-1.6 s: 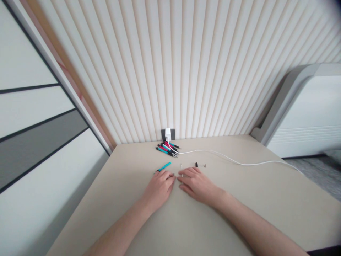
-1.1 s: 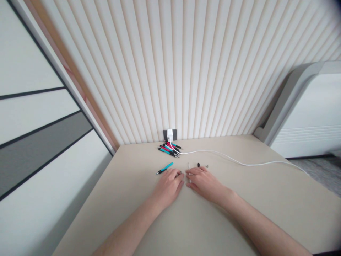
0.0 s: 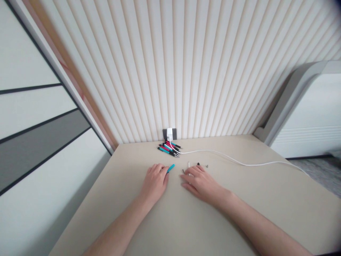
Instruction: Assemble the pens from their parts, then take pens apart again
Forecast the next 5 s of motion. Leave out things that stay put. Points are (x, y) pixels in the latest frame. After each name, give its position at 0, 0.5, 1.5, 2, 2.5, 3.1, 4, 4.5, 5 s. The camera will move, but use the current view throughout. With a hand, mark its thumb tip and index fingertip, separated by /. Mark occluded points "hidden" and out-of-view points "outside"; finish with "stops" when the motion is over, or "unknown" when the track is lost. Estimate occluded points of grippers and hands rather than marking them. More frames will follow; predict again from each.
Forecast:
teal pen barrel: (169, 169) (172, 166) (171, 168) (171, 169) (171, 170) (171, 170) (170, 163) (173, 169) (183, 170)
left hand: (167, 174)/(171, 169) (181, 182)/(187, 177) (169, 172)/(173, 167) (169, 173)/(172, 170) (169, 173)/(171, 170) (169, 173)/(172, 170) (168, 168)/(170, 158) (170, 168)/(167, 160) (178, 176)/(178, 174)
right hand: (185, 185)/(181, 179) (192, 181)/(191, 181) (188, 178)/(187, 177) (184, 180)/(183, 179) (182, 179)/(179, 178) (182, 180)/(180, 179) (180, 181)/(176, 175) (183, 179)/(181, 180) (189, 169)/(185, 169)

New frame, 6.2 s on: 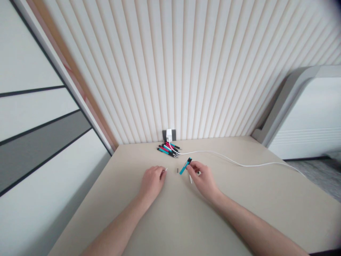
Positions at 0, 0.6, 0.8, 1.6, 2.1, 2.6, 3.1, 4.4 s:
teal pen barrel: (185, 166) (183, 171) (182, 173) (179, 182) (184, 173) (164, 175) (151, 169) (156, 176)
small white pen plunger: (166, 169) (162, 168) (160, 168) hidden hidden hidden hidden (173, 170)
left hand: (165, 172)/(166, 172) (161, 171)/(161, 174) (159, 171)/(159, 174) (158, 171)/(157, 174) (161, 171)/(162, 171) (165, 178)/(166, 174) (150, 173)/(152, 167) (157, 176)/(159, 166)
right hand: (189, 167)/(186, 169) (185, 170)/(183, 175) (184, 171)/(182, 177) (182, 180)/(183, 188) (187, 172)/(188, 179) (167, 171)/(165, 179) (161, 167)/(159, 169) (179, 160)/(177, 161)

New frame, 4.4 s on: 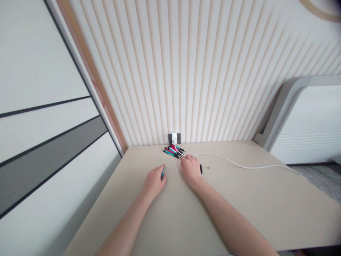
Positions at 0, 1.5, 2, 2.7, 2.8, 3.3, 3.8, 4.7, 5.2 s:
teal pen barrel: (163, 174) (166, 165) stops
red pen barrel: hidden (179, 176) (187, 175) (184, 175) stops
silver pen tip: hidden hidden (194, 175) (192, 174) (192, 174) (191, 172) (191, 173) (211, 167) (211, 167)
left hand: (163, 175)/(166, 165) (178, 179)/(186, 171) (187, 176)/(187, 175) (186, 178)/(185, 176) (185, 178)/(185, 176) (184, 177)/(184, 176) stops
right hand: (183, 161)/(182, 162) (187, 175)/(184, 179) (193, 168)/(195, 180) (191, 172)/(190, 178) (193, 171)/(193, 181) (192, 170)/(194, 182) (191, 172)/(190, 177) (213, 168)/(211, 168) (213, 161)/(209, 160)

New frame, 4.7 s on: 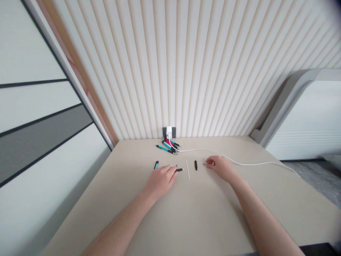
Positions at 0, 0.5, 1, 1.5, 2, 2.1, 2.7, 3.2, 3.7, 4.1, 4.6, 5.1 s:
black pen grip: (180, 170) (182, 172) (186, 170) (188, 171) (189, 169) (189, 168) (191, 169) (189, 168) (191, 165) (191, 163) (193, 160) (195, 158)
left hand: (176, 173)/(178, 171) (176, 174)/(180, 172) (176, 173)/(175, 171) (176, 174)/(176, 173) (175, 172)/(175, 175) (175, 171)/(175, 171) (175, 173)/(175, 171) (174, 173)/(175, 170) (174, 171)/(176, 169) (172, 175)/(185, 167) (168, 173)/(183, 165) (167, 173)/(182, 163)
right hand: (208, 165)/(206, 164) (208, 158)/(204, 157) (189, 169)/(187, 173) (189, 169)/(189, 176) (188, 171)/(185, 169) (188, 170)/(184, 166) (189, 171)/(188, 167) (191, 169)/(189, 171) (192, 166)/(191, 165) (191, 165)/(191, 159) (195, 160)/(194, 157) (198, 157)/(197, 157)

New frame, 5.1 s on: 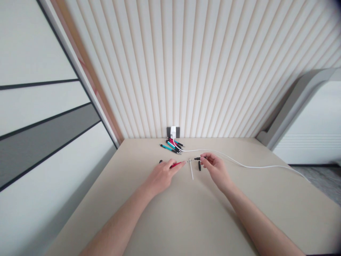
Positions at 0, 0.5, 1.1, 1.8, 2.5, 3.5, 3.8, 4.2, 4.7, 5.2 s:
red pen barrel: (175, 165) (181, 167) (179, 167) (179, 167) (179, 167) (175, 166) (176, 166) (174, 163) (169, 159) (169, 159)
black pen grip: (199, 159) (206, 159) (204, 169) (203, 168) (202, 167) hidden hidden (201, 166) stops
white ink refill: (189, 161) (188, 168) (188, 167) (187, 167) (187, 167) (188, 165) (188, 165) (188, 162) (180, 154) (179, 153)
small metal spring: (190, 160) (191, 167) (191, 167) (190, 167) (189, 167) (193, 165) (193, 165) (196, 161) (184, 171) (183, 170)
left hand: (170, 171)/(185, 163) (171, 172)/(184, 164) (171, 170)/(182, 164) (171, 170)/(180, 163) (170, 170)/(180, 163) (171, 171)/(184, 167) (169, 172)/(185, 166) (168, 169)/(182, 162) (164, 166)/(178, 154) (163, 167)/(178, 155)
right hand: (201, 158)/(201, 158) (208, 156)/(207, 155) (204, 163)/(202, 159) (204, 171)/(201, 166) (203, 170)/(200, 165) (196, 165)/(194, 167) (196, 165)/(193, 167) (200, 162)/(197, 164) (188, 168)/(184, 169) (184, 172)/(184, 171)

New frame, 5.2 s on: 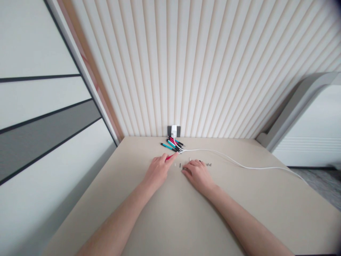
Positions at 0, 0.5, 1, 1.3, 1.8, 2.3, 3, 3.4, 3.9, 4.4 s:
red pen barrel: (169, 157) (169, 157) (169, 159) (177, 164) (181, 163) (181, 163) (183, 169) (180, 167) (175, 161) (159, 151)
white ink refill: (180, 151) (180, 152) (181, 153) (191, 158) (202, 161) (194, 163) stops
left hand: (163, 165)/(178, 153) (164, 165)/(178, 153) (164, 166)/(179, 155) (172, 171)/(187, 160) (174, 168)/(183, 162) (173, 169)/(183, 163) (181, 171)/(182, 167) (179, 165)/(177, 161) (174, 159)/(171, 154) (160, 151)/(156, 148)
right hand: (184, 171)/(184, 170) (183, 167)/(181, 165) (182, 167)/(179, 165) (188, 162)/(185, 165) (200, 158)/(203, 167) (196, 163)/(198, 171) (188, 171)/(185, 170) (185, 174)/(182, 173) (186, 175)/(181, 173) (188, 175)/(182, 173)

